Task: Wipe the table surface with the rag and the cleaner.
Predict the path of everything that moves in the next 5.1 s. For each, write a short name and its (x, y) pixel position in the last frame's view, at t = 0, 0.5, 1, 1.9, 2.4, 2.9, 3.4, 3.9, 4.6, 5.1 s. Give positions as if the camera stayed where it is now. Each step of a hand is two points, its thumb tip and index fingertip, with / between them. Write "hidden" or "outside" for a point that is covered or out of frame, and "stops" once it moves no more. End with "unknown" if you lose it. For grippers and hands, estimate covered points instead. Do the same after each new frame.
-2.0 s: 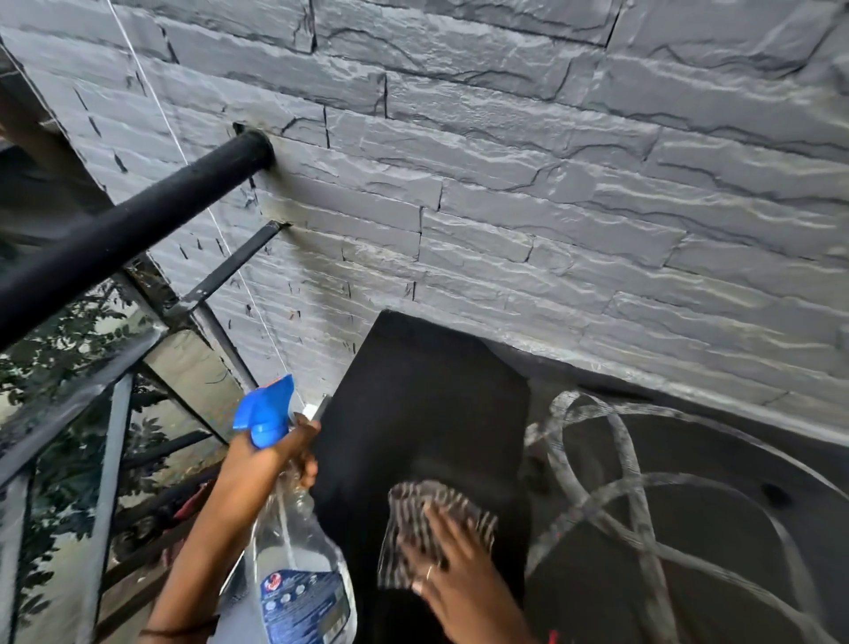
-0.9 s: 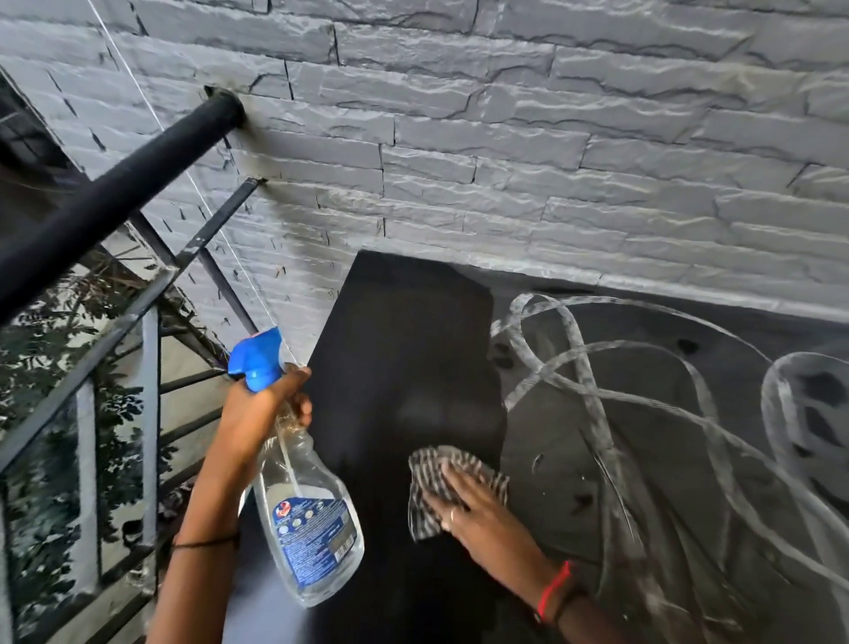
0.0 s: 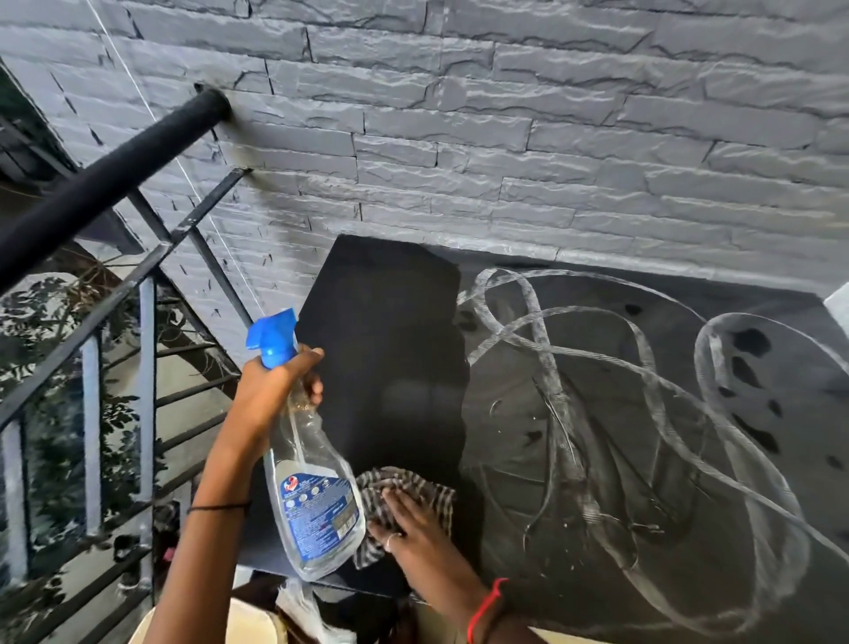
clear spray bottle with blue nozzle: (304, 455) (311, 531) (352, 548) (477, 580) outside (391, 640) (393, 540) (396, 488) (381, 457) (378, 424)
checkered rag: (401, 511) (434, 513) (488, 599) (574, 580) (576, 585) (582, 535) (552, 552) (487, 477) (485, 415) (565, 442)
left hand: (320, 349)/(311, 361) (332, 407)/(324, 415) (382, 434)/(375, 446) (525, 465)/(517, 484) (539, 586)/(526, 599) (444, 523)/(437, 535) (435, 438)/(425, 448) (435, 395)/(425, 402) (417, 365)/(408, 372) (417, 340)/(407, 347)
right hand: (402, 572)/(374, 547) (440, 586)/(407, 548) outside/(444, 619) outside/(529, 605) (578, 624)/(540, 573) (579, 552)/(553, 505) (554, 608)/(517, 537) (481, 536)/(456, 509) (488, 437)/(461, 428) (569, 452)/(540, 428)

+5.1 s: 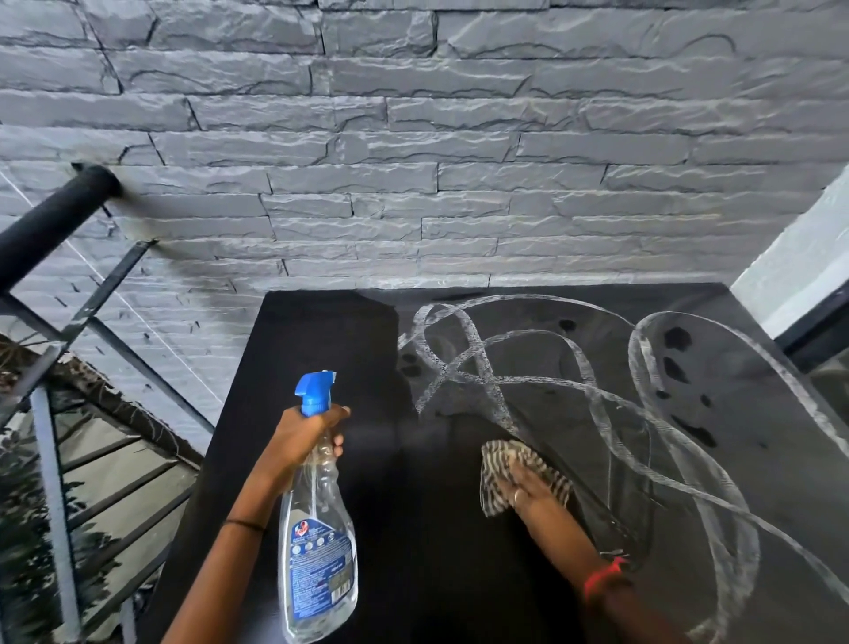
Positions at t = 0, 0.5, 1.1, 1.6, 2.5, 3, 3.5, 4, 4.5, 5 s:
clear spray bottle with blue nozzle: (317, 515) (323, 481) (343, 449) (358, 422) (375, 380) (429, 374) (390, 429) (366, 456) (348, 417) (338, 391)
checkered rag: (521, 478) (421, 487) (431, 406) (502, 390) (498, 405) (497, 406) (496, 405) (498, 367) (416, 378) (481, 317)
left hand: (350, 411)/(339, 421) (352, 389)/(346, 397) (366, 367)/(358, 377) (383, 351)/(377, 359) (398, 317)/(395, 319) (471, 315)/(467, 315) (417, 362)/(410, 368) (396, 386)/(387, 394) (375, 347)/(368, 354) (367, 325)/(361, 335)
right hand: (526, 488)/(495, 468) (419, 520)/(401, 520) (435, 432)/(416, 438) (509, 407)/(480, 385) (500, 475)/(471, 435) (503, 473)/(471, 433) (502, 466)/(477, 433) (503, 382)/(479, 363) (420, 392)/(398, 396) (483, 327)/(466, 314)

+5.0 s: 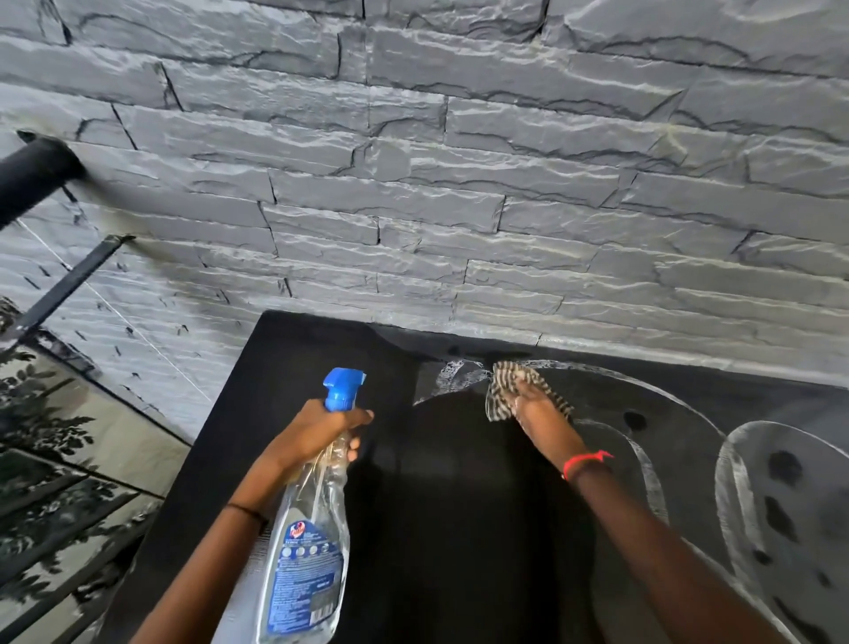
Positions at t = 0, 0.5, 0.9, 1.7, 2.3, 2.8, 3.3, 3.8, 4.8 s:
clear spray bottle with blue nozzle: (316, 515) (316, 481) (309, 479) (307, 475) (323, 486) (328, 508) (288, 585) outside outside
checkered rag: (523, 392) (429, 448) (488, 366) (428, 346) (532, 364) (513, 530) (413, 450) (563, 617) outside
left hand: (372, 415)/(361, 426) (366, 390)/(354, 399) (359, 391)/(348, 400) (356, 392)/(343, 406) (373, 400)/(361, 417) (381, 415)/(366, 430) (350, 474)/(331, 490) (360, 510)/(341, 531) outside
right hand: (523, 407)/(504, 383) (438, 501)/(403, 466) (489, 384)/(464, 359) (434, 353)/(413, 335) (527, 382)/(513, 360) (524, 580)/(480, 531) (411, 463)/(396, 446) outside/(519, 596) outside

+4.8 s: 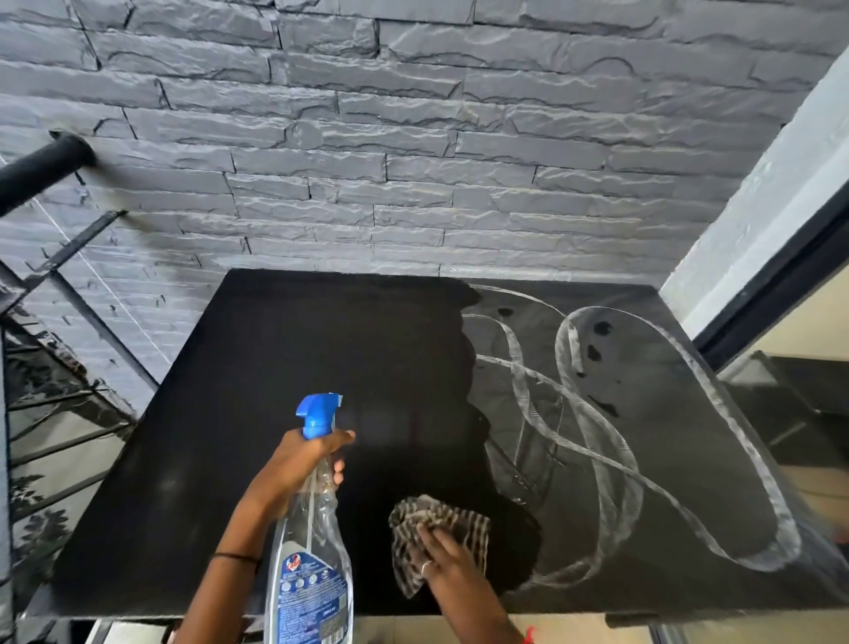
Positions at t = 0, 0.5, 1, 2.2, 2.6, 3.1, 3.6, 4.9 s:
clear spray bottle with blue nozzle: (312, 540) (314, 556) (359, 583) (517, 585) outside (451, 638) (459, 572) (446, 432)
checkered rag: (438, 539) (480, 551) (599, 605) (608, 561) (607, 565) (568, 514) (621, 555) (513, 472)
left hand: (355, 437)/(341, 452) (363, 458)/(345, 472) (417, 500)/(405, 506) (577, 511)/(568, 519) (521, 562)/(512, 573) (498, 540)/(491, 547) (496, 471)/(487, 477) (472, 360)/(466, 362)
right hand: (421, 564)/(409, 558) (466, 555)/(458, 571) outside/(561, 561) outside/(571, 587) (618, 610)/(580, 551) (570, 560)/(543, 533) (648, 620)/(596, 564) (514, 503)/(499, 515)

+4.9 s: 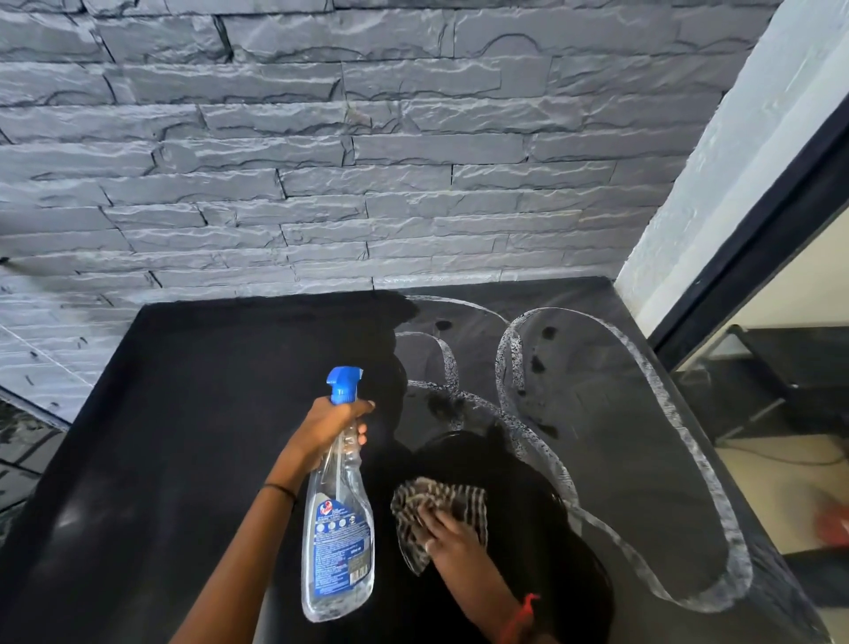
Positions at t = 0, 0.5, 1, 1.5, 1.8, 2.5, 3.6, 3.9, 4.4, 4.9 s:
clear spray bottle with blue nozzle: (340, 501) (325, 470) (325, 444) (319, 432) (334, 435) (390, 414) (412, 363) (364, 383) (351, 379) (340, 376)
checkered rag: (438, 519) (472, 427) (484, 467) (405, 433) (469, 466) (475, 462) (484, 445) (495, 352) (445, 384) (452, 303)
left hand: (373, 409)/(364, 414) (360, 386)/(350, 391) (356, 367)/(348, 372) (347, 354)/(341, 359) (365, 359)/(358, 364) (423, 347)/(417, 348) (440, 302)/(433, 303) (388, 318)/(381, 321) (365, 315)/(358, 318) (354, 312)/(347, 316)
right hand: (435, 559)/(424, 570) (474, 471)/(452, 443) (489, 496)/(461, 466) (403, 463)/(387, 465) (465, 476)/(441, 460) (468, 463)/(456, 479) (480, 446)/(457, 431) (506, 370)/(484, 359) (451, 408)/(430, 413) (447, 310)/(440, 303)

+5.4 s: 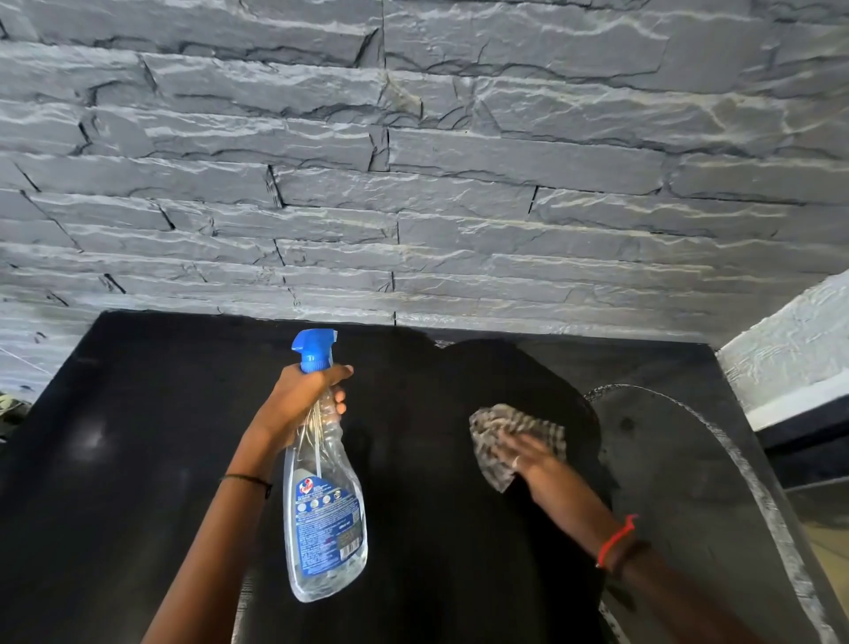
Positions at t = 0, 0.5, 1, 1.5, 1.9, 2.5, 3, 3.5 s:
clear spray bottle with blue nozzle: (322, 473) (306, 477) (298, 474) (305, 481) (334, 500) (330, 550) outside outside
checkered rag: (515, 444) (405, 355) (320, 334) (396, 342) (548, 351) (497, 418) (586, 508) outside
left hand: (351, 373)/(343, 378) (334, 374)/(324, 385) (324, 377)/(312, 388) (332, 383)/(318, 396) (364, 399)/(354, 412) (362, 432)/(352, 448) (366, 494)/(354, 515) (330, 616)/(314, 638)
right hand: (541, 481)/(491, 446) (399, 365)/(390, 355) (308, 352)/(304, 339) (399, 348)/(376, 336) (559, 367)/(526, 339) (500, 446)/(466, 419) (609, 562)/(555, 514) outside

